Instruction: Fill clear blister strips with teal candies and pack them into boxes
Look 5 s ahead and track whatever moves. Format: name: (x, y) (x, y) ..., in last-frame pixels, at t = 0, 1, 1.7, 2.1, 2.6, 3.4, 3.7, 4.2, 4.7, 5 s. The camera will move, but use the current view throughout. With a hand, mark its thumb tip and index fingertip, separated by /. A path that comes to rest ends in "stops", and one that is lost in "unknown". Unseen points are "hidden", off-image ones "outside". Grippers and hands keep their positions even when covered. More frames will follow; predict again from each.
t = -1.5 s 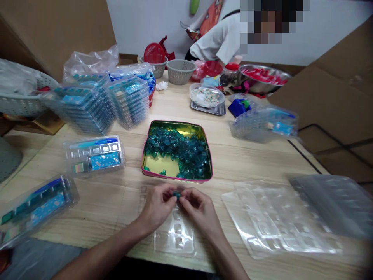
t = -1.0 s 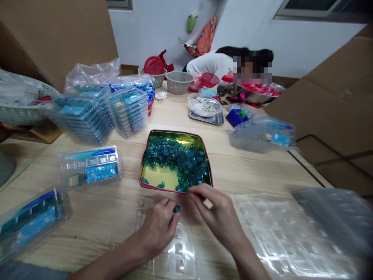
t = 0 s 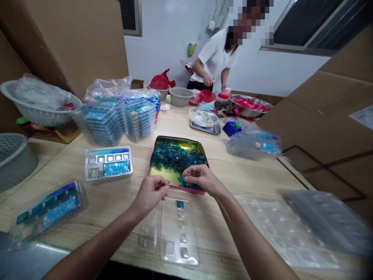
teal candy: (183, 179) (156, 210) (148, 200) stops
teal candy: hidden hidden hidden hidden (183, 183) (160, 201) (149, 209) stops
teal candy: hidden hidden hidden hidden hidden hidden hidden (178, 177) (158, 206) (157, 212)
left hand: (171, 187)/(170, 189) (142, 207)/(148, 201) (140, 218)/(146, 217) (140, 217)/(145, 216) (138, 217)/(146, 215) (134, 206)/(140, 206) (137, 206)/(141, 208) (143, 205)/(145, 207) (158, 212)/(158, 204) (154, 218)/(157, 211)
right hand: (182, 180)/(183, 179) (158, 213)/(152, 210) (151, 198)/(145, 200) (150, 201)/(144, 206) (188, 185)/(179, 187) (148, 211)/(143, 214) (157, 201)/(151, 201) (179, 181)/(178, 180) (158, 211)/(155, 212) (157, 216)/(156, 224)

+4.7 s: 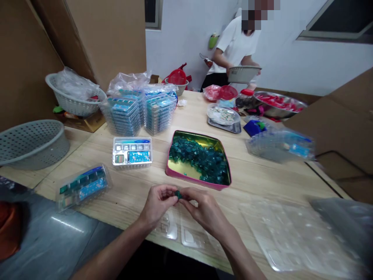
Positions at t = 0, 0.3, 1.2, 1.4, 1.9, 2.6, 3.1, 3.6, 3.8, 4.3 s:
teal candy: (178, 194) (177, 200) (167, 210) (167, 207) stops
teal candy: hidden hidden hidden hidden hidden (204, 176) (178, 214) (162, 224) (161, 222) (169, 219)
left hand: (180, 199)/(179, 192) (176, 204)/(178, 198) (172, 209)/(167, 206) (161, 201)/(159, 202) (163, 205)/(168, 205) (169, 200)/(172, 204) (177, 209)/(174, 207) (159, 216)/(165, 217) (158, 215)/(164, 220) (166, 219)/(172, 224)
right hand: (181, 198)/(177, 199) (179, 203)/(178, 209) (171, 211)/(168, 204) (172, 206)/(166, 204) (190, 188)/(183, 188) (202, 178)/(200, 179) (176, 207)/(179, 206) (170, 218)/(167, 223) (172, 217)/(166, 222) (211, 178)/(204, 177)

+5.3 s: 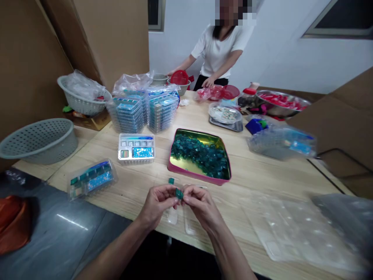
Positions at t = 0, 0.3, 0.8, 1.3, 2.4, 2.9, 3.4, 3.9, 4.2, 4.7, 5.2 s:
teal candy: (179, 194) (173, 197) (169, 205) (169, 211) (166, 213) stops
teal candy: hidden hidden hidden hidden hidden hidden (201, 204) (208, 213) (212, 209) (207, 209) (206, 212)
left hand: (180, 200)/(180, 192) (174, 202)/(169, 197) (169, 206)/(168, 205) (165, 209)/(163, 208) (165, 216)/(168, 212) (169, 210)/(170, 208) (195, 205)/(200, 207) (203, 210)/(201, 210) (204, 206)/(206, 203) (197, 203)/(203, 207) (205, 208)/(208, 211)
right hand: (183, 197)/(185, 199) (174, 200)/(175, 196) (170, 210)/(170, 204) (171, 212)/(173, 208) (188, 188)/(186, 192) (205, 166)/(203, 168) (202, 204)/(205, 207) (209, 215)/(211, 213) (213, 210)/(216, 209) (214, 212)/(210, 213) (220, 197)/(214, 199)

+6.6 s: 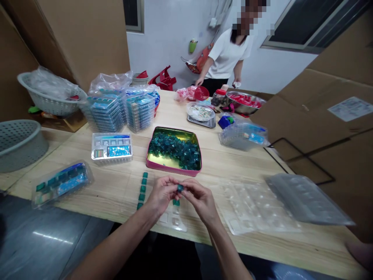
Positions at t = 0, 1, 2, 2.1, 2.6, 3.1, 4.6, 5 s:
teal candy: hidden (188, 165) (185, 195) (185, 199) (184, 199) (176, 211) stops
teal candy: hidden hidden hidden hidden hidden hidden (181, 198) (180, 217)
left hand: (182, 187)/(178, 184) (178, 187)/(176, 186) (183, 196)/(184, 191) (184, 199)/(185, 197) (183, 199)/(181, 198) (171, 211)/(177, 213) (183, 196)/(180, 193) (180, 215)/(176, 209)
right hand: (182, 191)/(180, 185) (192, 167)/(186, 168) (186, 193)/(185, 192) (186, 196)/(186, 196) (186, 203)/(190, 199) (179, 209)/(178, 211) (182, 195)/(184, 195) (181, 214)/(183, 214)

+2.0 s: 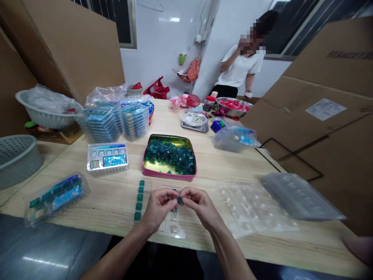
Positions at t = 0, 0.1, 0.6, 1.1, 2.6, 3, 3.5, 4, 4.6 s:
clear blister strip: (172, 212) (172, 212) (172, 212) (172, 212) (172, 212) (172, 212) (172, 212) (166, 218) (165, 231)
teal candy: (173, 190) (173, 190) (173, 190) (173, 190) (173, 190) (173, 190) (173, 190) (171, 197) (171, 205)
teal candy: (174, 209) (174, 209) (174, 209) (174, 209) (174, 209) (174, 209) (174, 209) (169, 215) (166, 226)
teal candy: (173, 199) (173, 199) (173, 199) (173, 199) (173, 199) (173, 199) (173, 199) (170, 205) (169, 215)
teal candy: (180, 201) (181, 204) (179, 204) (174, 219) (172, 216) (172, 216) (172, 216) (168, 226) (164, 238)
teal candy: hidden hidden hidden hidden (177, 204) (177, 224) (173, 225) hidden hidden
left hand: (179, 201)/(180, 197) (180, 205)/(180, 203) (179, 205)/(176, 204) (168, 219)/(174, 220) (178, 202)/(176, 199) (177, 221)/(173, 216) (166, 225)/(173, 227) (169, 252)/(174, 236) (164, 255)/(167, 250)
right hand: (181, 198)/(181, 198) (181, 201)/(181, 201) (182, 208)/(185, 204) (177, 216)/(175, 219) (177, 201)/(179, 201) (178, 221)/(180, 220) (178, 222)/(171, 226) (173, 239)/(165, 236) (185, 220)/(170, 205)

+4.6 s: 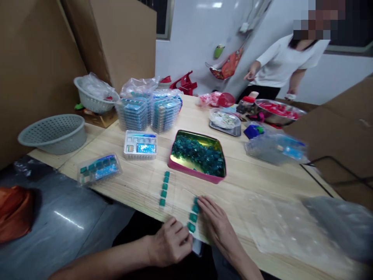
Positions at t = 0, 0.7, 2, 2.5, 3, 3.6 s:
clear blister strip: (188, 222) (177, 186) (94, 163) (98, 164) stops
clear blister strip: (160, 189) (160, 189) (160, 189) (159, 189) (156, 203) (142, 145)
teal candy: (196, 201) (192, 186) (107, 152) stops
teal candy: (167, 174) (167, 174) (167, 174) (168, 184) (169, 196) (154, 141)
teal candy: (166, 180) (166, 180) (166, 180) (164, 188) (162, 198) (149, 141)
teal candy: (165, 187) (165, 187) (165, 187) (165, 186) (154, 200) (143, 141)
teal candy: (164, 194) hidden hidden (163, 193) (147, 203) (137, 140)
teal candy: (163, 202) (163, 202) hidden (162, 202) (139, 206) (131, 140)
teal candy: (193, 218) (178, 183) (93, 158) (96, 158) stops
teal candy: (195, 208) (185, 185) (100, 155) stops
teal candy: (191, 227) (169, 181) (84, 161) (89, 162) stops
teal candy: hidden (162, 182) (75, 165) (81, 166) stops
left hand: (189, 243)/(191, 239) (160, 183)/(165, 174) (73, 164)/(69, 164) (148, 214)/(150, 191) (136, 206)/(143, 193) (128, 139)/(128, 138)
right hand: (210, 218)/(197, 200) (197, 191)/(200, 177) (106, 150)/(111, 149) (163, 172)/(158, 171) (173, 199)/(165, 190) (153, 136)/(155, 141)

